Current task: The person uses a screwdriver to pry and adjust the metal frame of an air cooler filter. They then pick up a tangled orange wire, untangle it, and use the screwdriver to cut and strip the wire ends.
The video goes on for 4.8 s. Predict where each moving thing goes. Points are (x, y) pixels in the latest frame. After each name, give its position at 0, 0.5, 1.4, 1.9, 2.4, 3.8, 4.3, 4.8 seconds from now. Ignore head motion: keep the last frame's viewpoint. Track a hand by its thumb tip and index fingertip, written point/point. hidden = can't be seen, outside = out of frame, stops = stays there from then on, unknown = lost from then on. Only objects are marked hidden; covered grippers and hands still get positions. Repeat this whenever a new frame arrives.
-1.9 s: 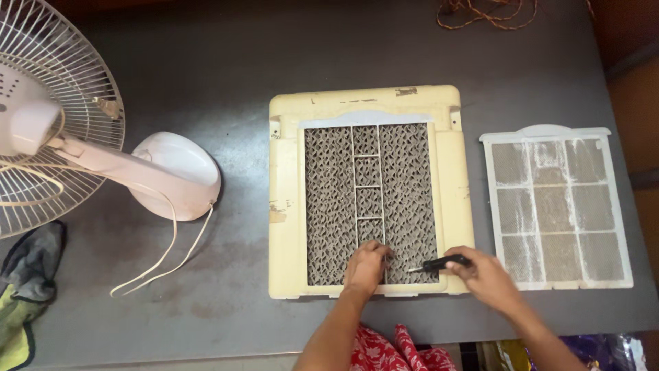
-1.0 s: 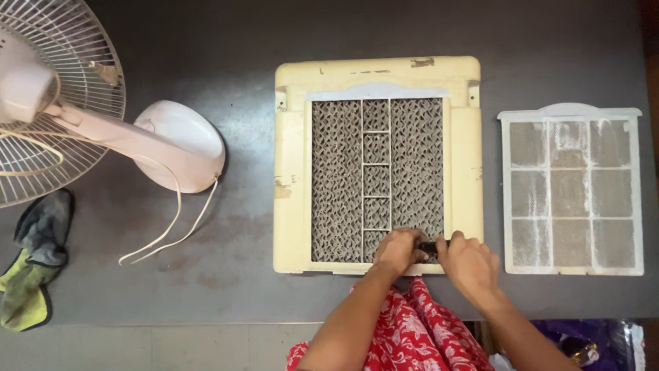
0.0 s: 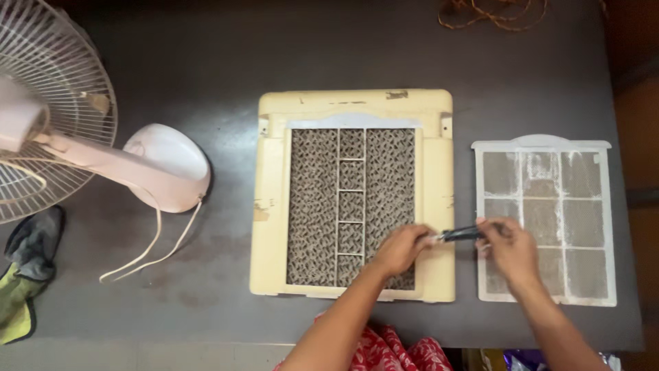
black-handled screwdriver: (459, 234) (541, 204) (540, 181) stops
tangled orange wire: (491, 13) (491, 13) (491, 13) outside outside (405, 159) (417, 166) (434, 140)
left hand: (433, 242)/(433, 235) (514, 233)/(517, 222) (482, 64)/(482, 50) (464, 18)/outside outside (363, 240)/(379, 232) (378, 203)/(369, 193) (367, 159)/(364, 158)
right hand: (480, 223)/(479, 224) (549, 193)/(556, 194) (537, 88)/(558, 76) (497, 9)/outside outside (395, 169)/(391, 163) (421, 168)/(406, 164) (415, 150)/(409, 146)

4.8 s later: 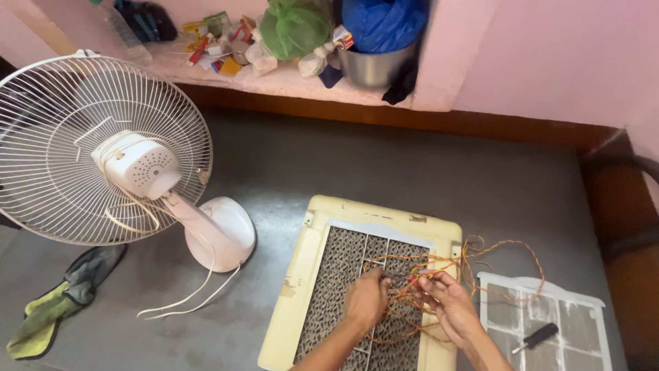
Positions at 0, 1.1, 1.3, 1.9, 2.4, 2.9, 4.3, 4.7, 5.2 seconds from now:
tangled orange wire: (443, 276) (440, 265) (443, 268) (453, 281) (470, 265) (461, 283) (487, 204) (468, 230) (462, 239)
left hand: (386, 278)/(383, 277) (400, 246)/(403, 240) (407, 254)/(413, 252) (405, 280)/(418, 270) (471, 242)/(454, 225) (421, 291)/(417, 272) (455, 177)/(445, 197) (391, 231)/(390, 247) (385, 222)/(387, 243)
right hand: (426, 280)/(422, 276) (442, 270)/(444, 261) (452, 269)/(450, 262) (500, 240)/(503, 241) (471, 228)/(463, 220) (464, 317)/(462, 304) (573, 184)/(577, 171) (444, 266)/(444, 258) (441, 248)/(439, 243)

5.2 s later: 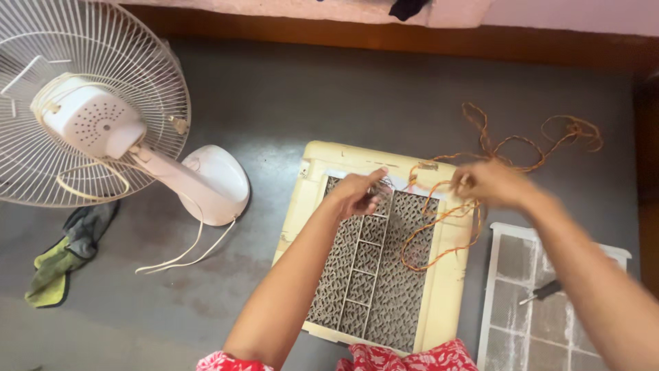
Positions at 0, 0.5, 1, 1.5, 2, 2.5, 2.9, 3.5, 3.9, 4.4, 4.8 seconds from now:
tangled orange wire: (476, 185) (454, 198) (441, 219) (450, 207) (458, 205) (417, 236) (419, 235) (413, 260) (411, 255) (411, 246) (419, 247)
left hand: (385, 165)/(387, 189) (378, 210)/(368, 222) (323, 229)/(327, 221) (425, 283)/(427, 278) (440, 317)/(444, 308) (331, 283)/(322, 261) (333, 280)/(330, 270) (342, 273)/(347, 262) (345, 274)/(351, 259) (347, 269)/(355, 259) (341, 274)/(344, 257)
right hand: (450, 194)/(448, 188) (425, 245)/(425, 217) (343, 274)/(353, 239) (390, 245)/(398, 221) (398, 252)/(403, 211) (340, 278)/(343, 243) (338, 290)/(320, 253) (334, 278)/(341, 238) (336, 286)/(347, 260) (347, 256)/(367, 240) (370, 243)/(379, 242)

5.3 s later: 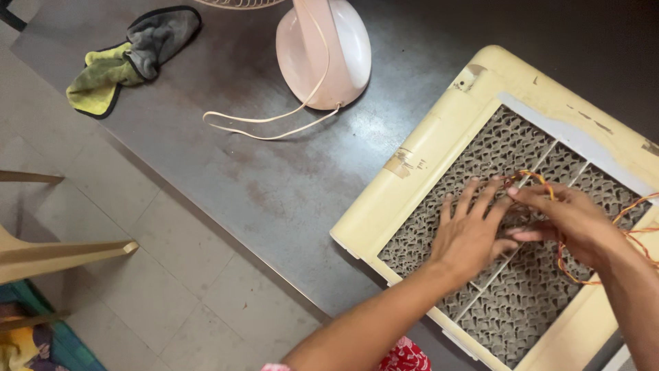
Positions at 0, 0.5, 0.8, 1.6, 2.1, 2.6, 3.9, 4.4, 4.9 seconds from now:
black-handled screwdriver: hidden hidden hidden hidden hidden outside (494, 245) (491, 251) (481, 255)
tangled orange wire: (587, 232) (607, 235) (601, 240) (621, 235) (630, 244) (651, 246) (609, 241) (606, 250) (586, 245)
left hand: (513, 245)/(508, 192) (509, 253)/(503, 191) (504, 258)/(503, 196) (491, 257)/(492, 192) (483, 260)/(482, 197) (482, 261)/(481, 200) (468, 251)/(495, 231) (467, 251)/(495, 234) (463, 247)/(490, 230)
right hand: (519, 192)/(520, 194) (517, 218)/(523, 190) (518, 227)/(521, 203) (628, 294)/(631, 297) outside outside (497, 258)/(504, 242) (502, 293)/(498, 256) (492, 279)/(487, 254)

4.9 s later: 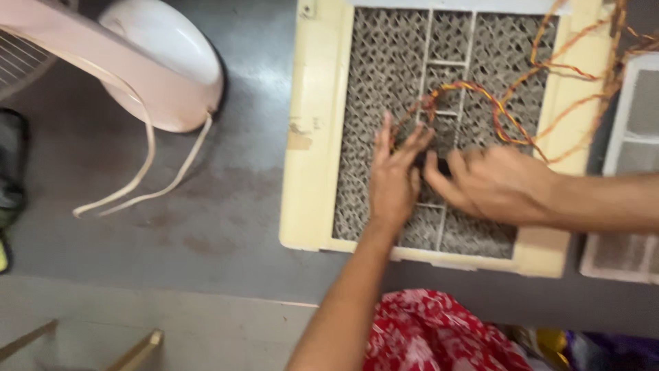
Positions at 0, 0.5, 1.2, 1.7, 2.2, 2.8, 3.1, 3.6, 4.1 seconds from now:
black-handled screwdriver: (435, 165) (433, 176) (437, 176) (440, 182) (429, 188) (447, 155) (431, 152) (429, 138) (441, 148)
tangled orange wire: (541, 88) (534, 94) (515, 101) (520, 99) (552, 70) (642, 2) outside outside outside
left hand: (416, 162)/(432, 131) (411, 166)/(433, 132) (405, 167)/(431, 125) (405, 172)/(430, 124) (415, 177)/(428, 119) (410, 152)/(436, 98) (421, 153)/(439, 96) (425, 152)/(432, 97) (417, 137)/(437, 116)
right hand: (457, 184)/(440, 160) (444, 191)/(454, 166) (448, 186)/(457, 173) (447, 191)/(464, 177) (433, 197)/(438, 190) (455, 153)/(455, 152) (436, 168)/(446, 164) (430, 149)/(443, 159) (439, 147)/(457, 134)

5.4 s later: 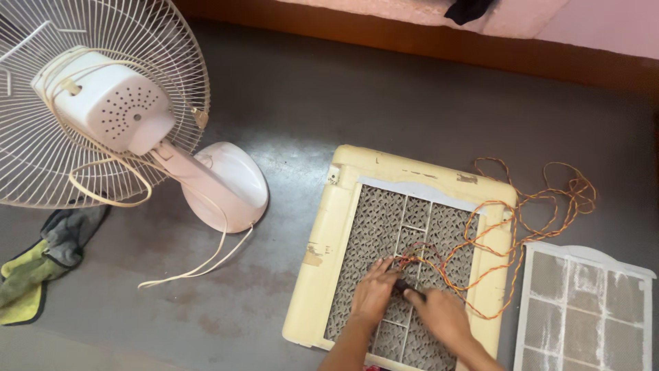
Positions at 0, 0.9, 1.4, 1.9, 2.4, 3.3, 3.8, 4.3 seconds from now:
black-handled screwdriver: (406, 290) (402, 293) (404, 289) (412, 293) (406, 292) (425, 242) (434, 256) (505, 265)
tangled orange wire: (499, 232) (505, 231) (504, 230) (505, 226) (507, 230) (511, 220) (515, 225) (525, 235)
left hand: (385, 287)/(397, 275) (389, 289)/(403, 277) (386, 287)/(401, 275) (388, 285)/(402, 276) (389, 288)/(401, 278) (415, 267)/(409, 245) (408, 278)/(411, 271) (444, 279)/(453, 274)
right hand: (412, 293)/(424, 301) (405, 307)/(408, 290) (403, 295)/(415, 294) (408, 287)/(417, 304) (412, 293)/(421, 301) (423, 261)/(430, 254) (425, 279)/(429, 275) (472, 282)/(495, 286)

